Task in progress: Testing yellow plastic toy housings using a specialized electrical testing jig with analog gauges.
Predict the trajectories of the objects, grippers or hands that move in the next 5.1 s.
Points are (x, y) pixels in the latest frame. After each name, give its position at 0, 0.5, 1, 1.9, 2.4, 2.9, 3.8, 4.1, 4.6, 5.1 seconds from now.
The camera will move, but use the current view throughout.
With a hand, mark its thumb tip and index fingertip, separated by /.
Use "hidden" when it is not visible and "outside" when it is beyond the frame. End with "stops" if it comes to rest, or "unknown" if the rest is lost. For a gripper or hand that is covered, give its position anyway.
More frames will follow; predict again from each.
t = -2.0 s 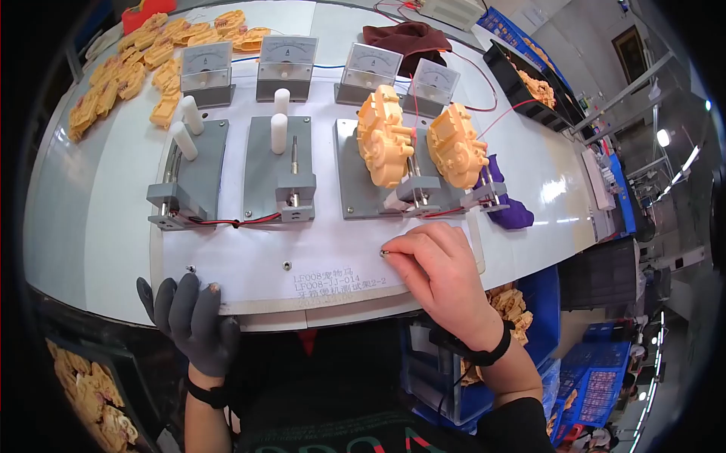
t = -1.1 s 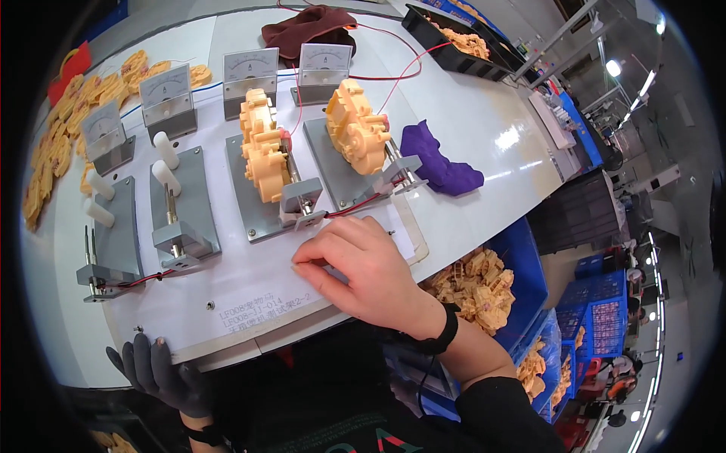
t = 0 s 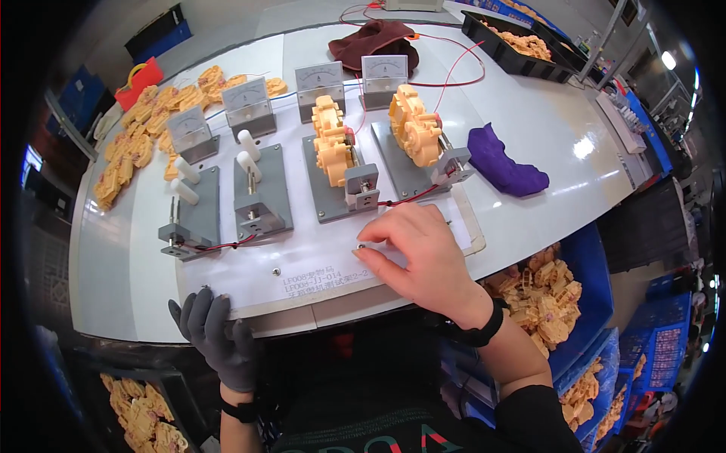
yellow plastic toy housing: (331, 140) (335, 161) (107, 227) hidden hidden hidden hidden hidden hidden hidden
left hand: (238, 319)/(222, 300) (302, 185)/(354, 134) (102, 239)/(94, 212) (193, 283)/(185, 253) (192, 288)/(186, 256) (190, 287)/(186, 255) (178, 277)/(171, 249) (176, 278)/(170, 252) (186, 282)/(181, 252) (192, 170)/(210, 84)
right hand: (366, 252)/(371, 239) (360, 234)/(360, 199) (377, 238)/(378, 198) (452, 224)/(455, 219) (457, 230)/(454, 222) (456, 230)/(451, 219) (447, 230)/(443, 220) (446, 229)/(442, 222) (451, 231)/(451, 225) (446, 193)/(458, 161)

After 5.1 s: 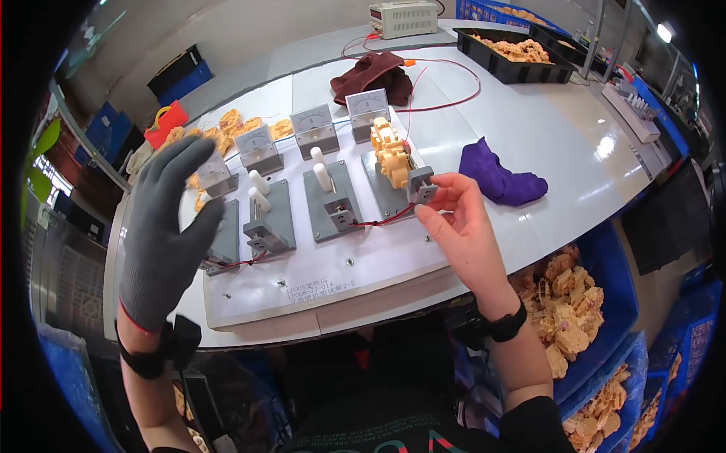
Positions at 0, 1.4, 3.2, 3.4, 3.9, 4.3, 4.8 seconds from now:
yellow plastic toy housing: hidden (204, 199) (229, 317) (222, 315) (197, 287) (191, 285) (188, 194)
left hand: (204, 206)/(208, 145) (143, 320)/(132, 303) (205, 333)/(203, 297) (176, 315)/(197, 294) (155, 300)/(178, 283) (153, 288)/(178, 272) (186, 208)/(171, 179)
right hand: (419, 210)/(433, 180) (468, 201)/(470, 183) (241, 342)/(219, 310) (241, 306)/(227, 272) (230, 302)/(231, 259) (225, 295)/(220, 254) (222, 311)/(207, 276)

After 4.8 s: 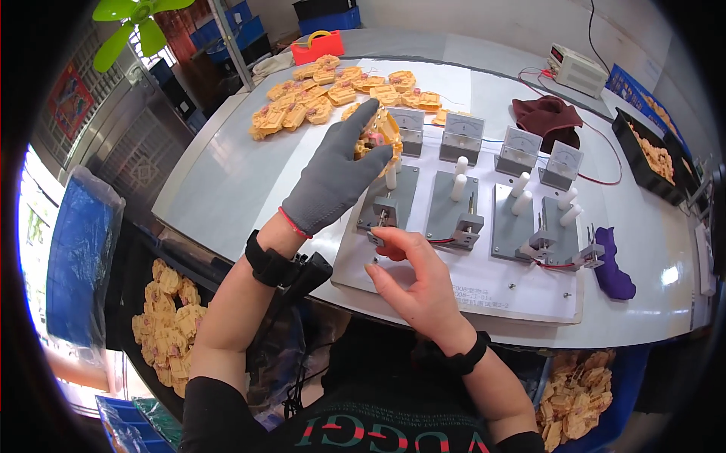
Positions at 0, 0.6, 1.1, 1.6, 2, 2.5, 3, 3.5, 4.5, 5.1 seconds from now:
yellow plastic toy housing: (378, 134) (386, 169) (389, 174) stops
yellow plastic toy housing: (360, 114) (360, 114) (372, 116) (333, 141) (264, 141) (380, 155) (408, 139) (461, 150) (460, 185) (459, 187)
left hand: (383, 149)/(366, 108) (388, 153)/(386, 127) (369, 134)/(364, 104) (325, 154)/(321, 132) (258, 150)/(270, 133) (378, 179)/(378, 125) (398, 152)/(406, 109) (443, 149)/(476, 137) (421, 169)/(485, 147) (315, 152)/(320, 126)
right hand: (373, 272)/(378, 231) (382, 260)/(396, 225) (383, 285)/(387, 277) (374, 269)/(374, 262) (376, 257)/(369, 250) (466, 261)/(488, 234) (449, 271)/(462, 241) (446, 279)/(460, 249) (461, 263)/(478, 244) (437, 288)/(447, 282)

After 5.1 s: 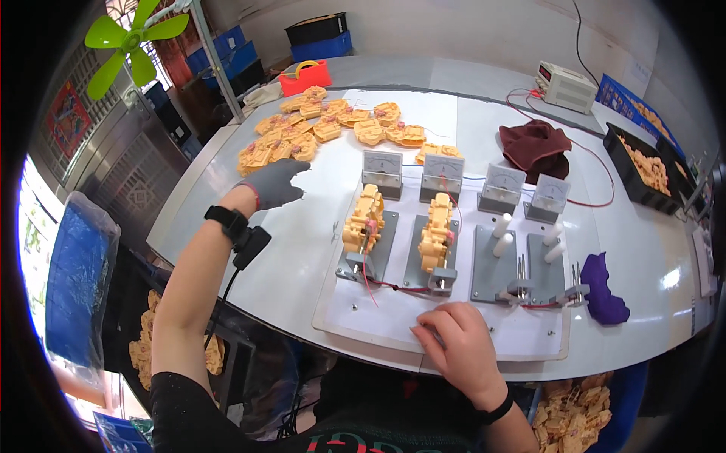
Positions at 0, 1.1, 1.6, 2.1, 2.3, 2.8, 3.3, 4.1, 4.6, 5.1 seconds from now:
dark brown cloth: (534, 147) (534, 147) (530, 149) (419, 140) (351, 138) (334, 93) (504, 78) (545, 80) (314, 143) (256, 192)
left hand: (301, 193)/(306, 165) (275, 268)/(269, 218) (275, 273)/(269, 222) (275, 272)/(270, 220) (276, 270)/(272, 217) (280, 265)/(276, 214) (285, 272)/(277, 231) (319, 300)/(308, 279) (318, 298)/(307, 278) (331, 297)/(295, 259)
right hand: (418, 331)/(427, 325) (575, 156)/(565, 115) (546, 161)/(548, 160) (374, 116)/(371, 123) (314, 113)/(313, 120) (326, 1)/outside outside (547, 3)/(554, 4) (288, 140)/(290, 139) (218, 174)/(221, 173)

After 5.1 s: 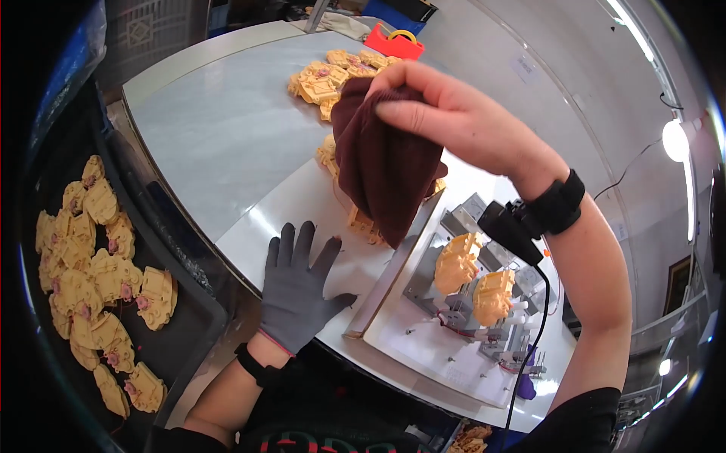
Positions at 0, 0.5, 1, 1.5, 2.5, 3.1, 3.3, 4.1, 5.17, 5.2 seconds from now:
dark brown cloth: (383, 159) (519, 116) (535, 208) (446, 56) (374, 130) (543, 139) (524, 118) (390, 112) (479, 175) (479, 175)
left hand: (346, 294)/(333, 239) (349, 284)/(347, 240) (343, 283)/(341, 246) (343, 286)/(342, 250) (341, 278)/(337, 237) (344, 288)/(338, 248) (342, 287)/(333, 245) (332, 277)/(321, 233) (337, 271)/(323, 223) (338, 269)/(323, 220)
right hand: (383, 109)/(372, 105) (631, 87)/(625, 79) (606, 163)/(609, 167) (442, 65)/(435, 60) (446, 164)/(419, 169) (607, 109)/(610, 98) (542, 69)/(539, 57) (425, 79)/(397, 68) (586, 270)/(579, 247) (586, 296)/(580, 271)

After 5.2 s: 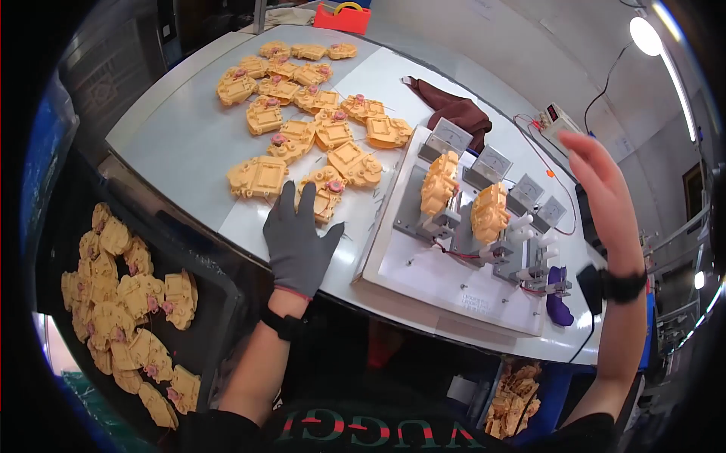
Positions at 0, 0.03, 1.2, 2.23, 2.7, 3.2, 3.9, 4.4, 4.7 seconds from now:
yellow plastic toy housing: (323, 193) (323, 193) (484, 321) (489, 222) (527, 190) (531, 224) (531, 237) stops
yellow plastic toy housing: (355, 164) (355, 164) (355, 164) (355, 164) (355, 164) (355, 164) (355, 164) (363, 167) (369, 158)
left hand: (335, 228)/(309, 186) (336, 226)/(309, 183) (480, 344)/(479, 264) (492, 211)/(514, 214) (549, 181)/(546, 174) (538, 235)/(537, 206) (394, 215)/(396, 168) (335, 179)/(367, 147) (354, 163)/(367, 144)
right hand: (575, 162)/(561, 142) (582, 188)/(569, 164) (473, 368)/(512, 324) (514, 287)/(535, 268) (510, 293)/(524, 279) (510, 297)/(526, 281) (513, 293)/(519, 290) stops

